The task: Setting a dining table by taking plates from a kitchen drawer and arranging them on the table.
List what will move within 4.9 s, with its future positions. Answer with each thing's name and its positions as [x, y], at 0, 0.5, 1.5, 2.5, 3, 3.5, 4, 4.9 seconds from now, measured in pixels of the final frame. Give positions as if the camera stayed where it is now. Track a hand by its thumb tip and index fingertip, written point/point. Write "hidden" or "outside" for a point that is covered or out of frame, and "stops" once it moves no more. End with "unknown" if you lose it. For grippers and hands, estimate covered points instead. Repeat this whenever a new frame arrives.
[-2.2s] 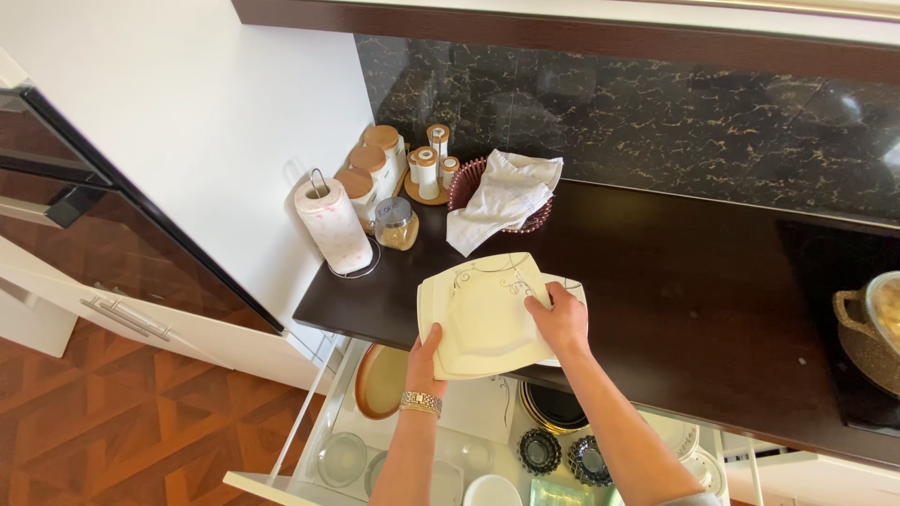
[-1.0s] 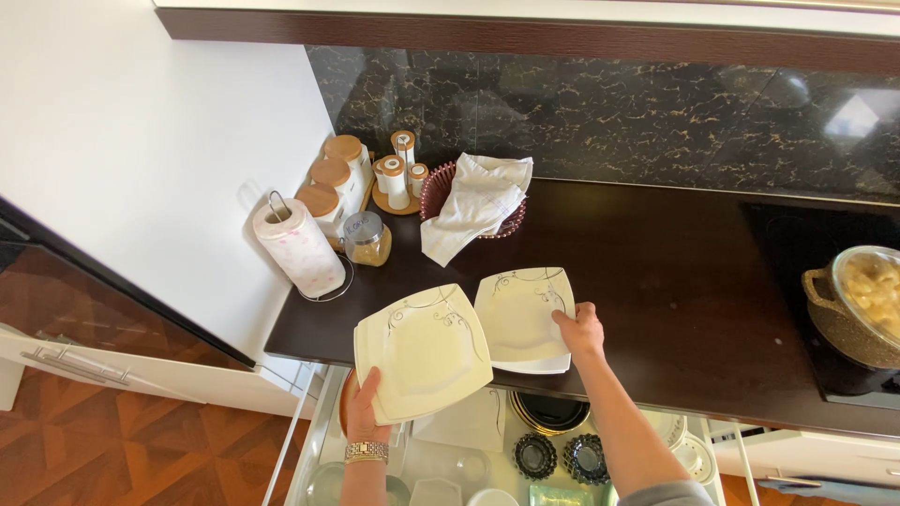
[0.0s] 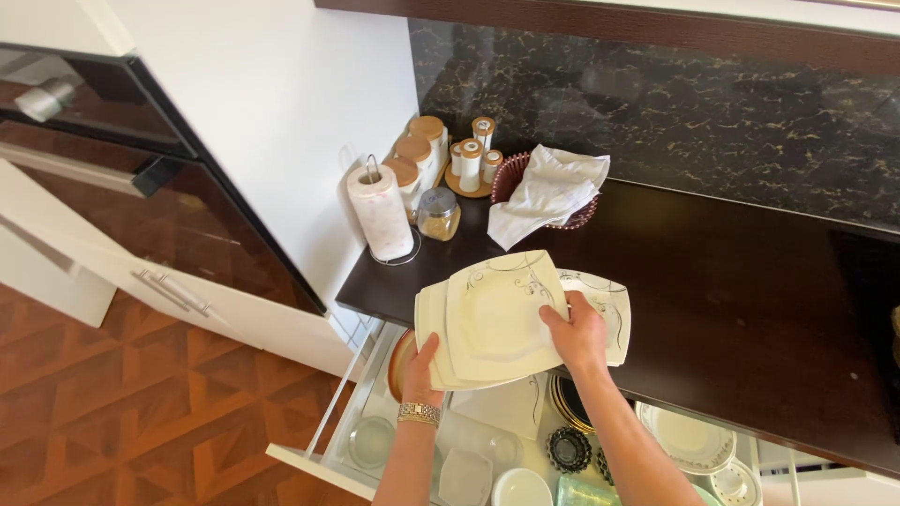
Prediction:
square white deep plate with swirl pattern: [508, 315] [491, 354] [484, 377] [455, 368] [436, 384] [406, 411] [379, 427] [401, 420]
small stack of square white plates: [596, 315] [596, 315] [596, 315] [577, 315] [576, 312] [574, 379] [528, 421] [515, 386]
left hand: [437, 335]/[435, 325] [429, 382]/[428, 368] [415, 391]/[433, 371] [421, 396]/[419, 368] [402, 414]/[392, 383] [372, 449]/[364, 415] [343, 467]/[341, 429] [371, 453]/[362, 412]
right hand: [545, 313]/[553, 305] [529, 348]/[545, 338] [524, 385]/[533, 330] [612, 328]/[641, 328] [598, 324]/[608, 323] [601, 397]/[595, 394] [555, 428]/[556, 421] [536, 390]/[549, 389]

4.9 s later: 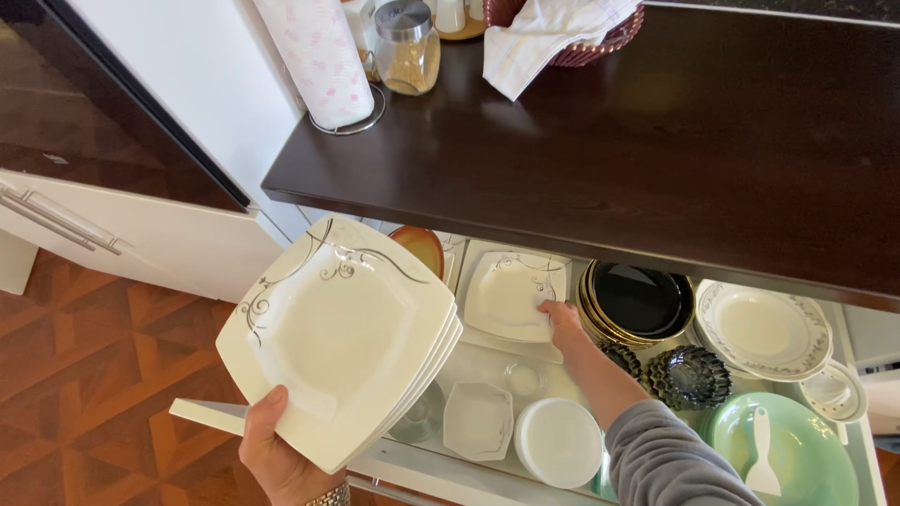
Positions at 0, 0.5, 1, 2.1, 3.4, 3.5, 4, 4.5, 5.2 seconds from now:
square white deep plate with swirl pattern: [336, 337] [346, 328] [355, 333] [192, 445] [228, 484] [231, 488] [209, 503] outside outside
wide white kitchen drawer: [577, 387] [577, 387] [577, 387] [616, 426] [621, 373] [628, 370] [618, 449] [618, 449] hidden
left hand: [282, 392]/[274, 332] [292, 378]/[285, 330] [304, 378]/[295, 326] outside/[95, 439] outside/[137, 482] outside/[139, 485] outside outside unknown
right hand: [540, 306]/[554, 305] [534, 301]/[556, 301] [525, 303]/[546, 303] [526, 471]/[531, 420] [549, 359]/[547, 321] [553, 342]/[555, 306] [254, 302]/[232, 328] outside outside

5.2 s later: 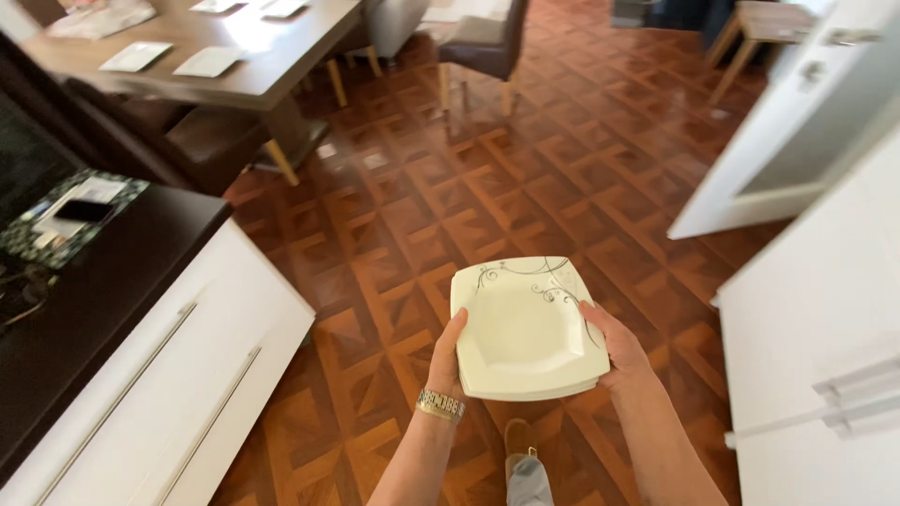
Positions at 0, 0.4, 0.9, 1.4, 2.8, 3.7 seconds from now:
square white deep plate with swirl pattern: [527, 326] [472, 199] [425, 96] [406, 31] outside outside
left hand: [468, 302]/[489, 303] [403, 202]/[444, 189] [376, 87]/[400, 86] [370, 26]/[390, 27] outside outside
right hand: [578, 304]/[570, 294] [504, 175]/[487, 182] [444, 80]/[435, 85] [420, 21]/[414, 26] outside outside

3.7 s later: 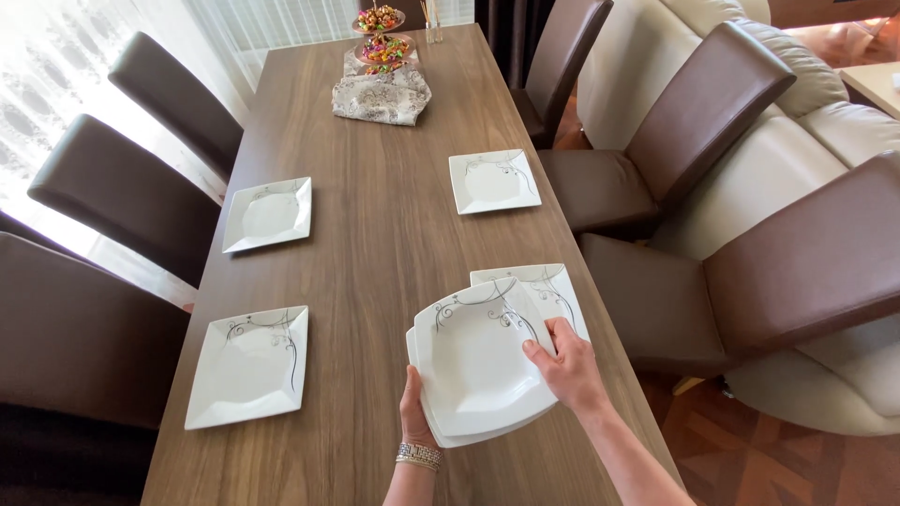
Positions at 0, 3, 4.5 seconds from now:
square white deep plate with swirl pattern: [485, 357] [493, 179] [493, 179]
right hand: [527, 342]/[538, 344] [512, 195]/[513, 202] [571, 315]/[578, 319]

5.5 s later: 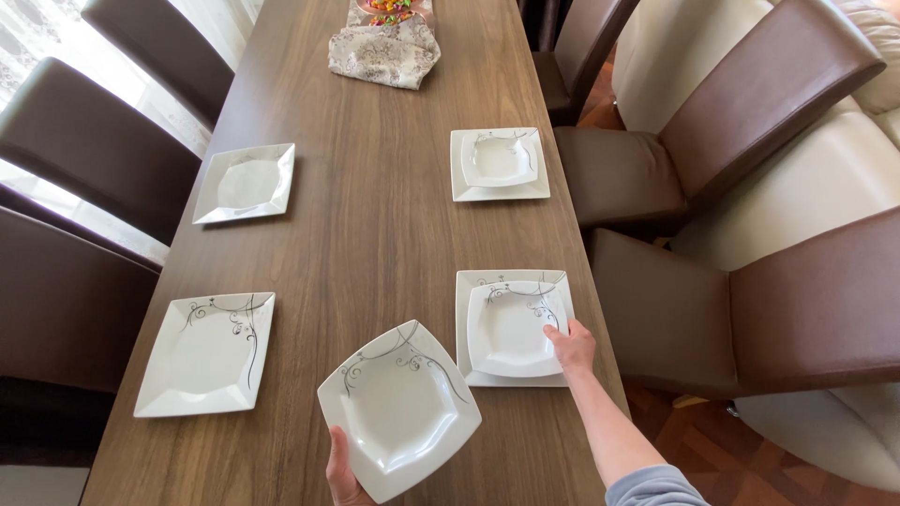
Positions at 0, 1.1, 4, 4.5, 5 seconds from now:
square white deep plate with swirl pattern: [398, 409] [364, 395] [256, 184] [208, 182] [208, 182]
square white deep plate with swirl pattern: hidden hidden hidden [154, 313] [173, 379]
left hand: [332, 427]/[364, 393] [310, 405]/[357, 369] unknown
right hand: [547, 327]/[558, 340] [422, 375]/[445, 370] [290, 191]/[309, 193] [254, 251]/[251, 254] [216, 382]/[214, 367]

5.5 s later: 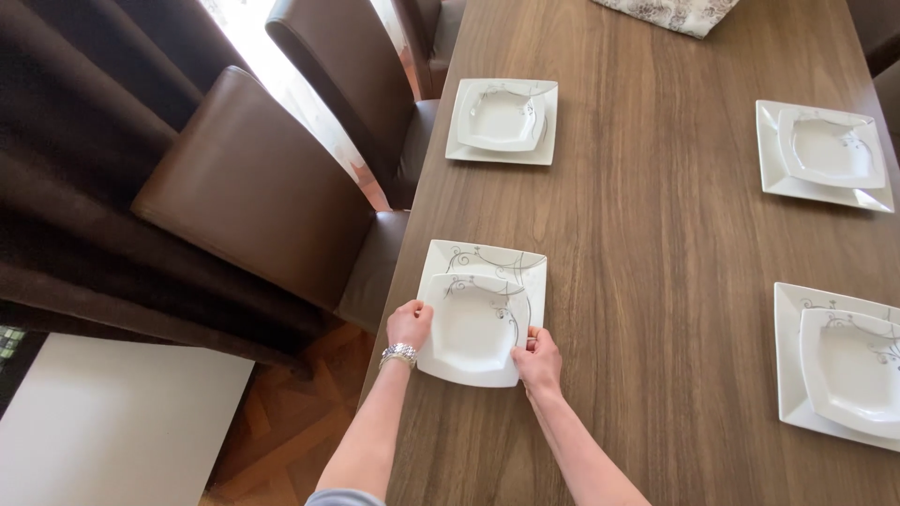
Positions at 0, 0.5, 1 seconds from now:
left hand: [429, 310]/[428, 313] [428, 300]/[427, 295] [441, 314]/[439, 305]
right hand: [515, 354]/[520, 332] [511, 335]/[517, 315] [478, 320]/[482, 302]

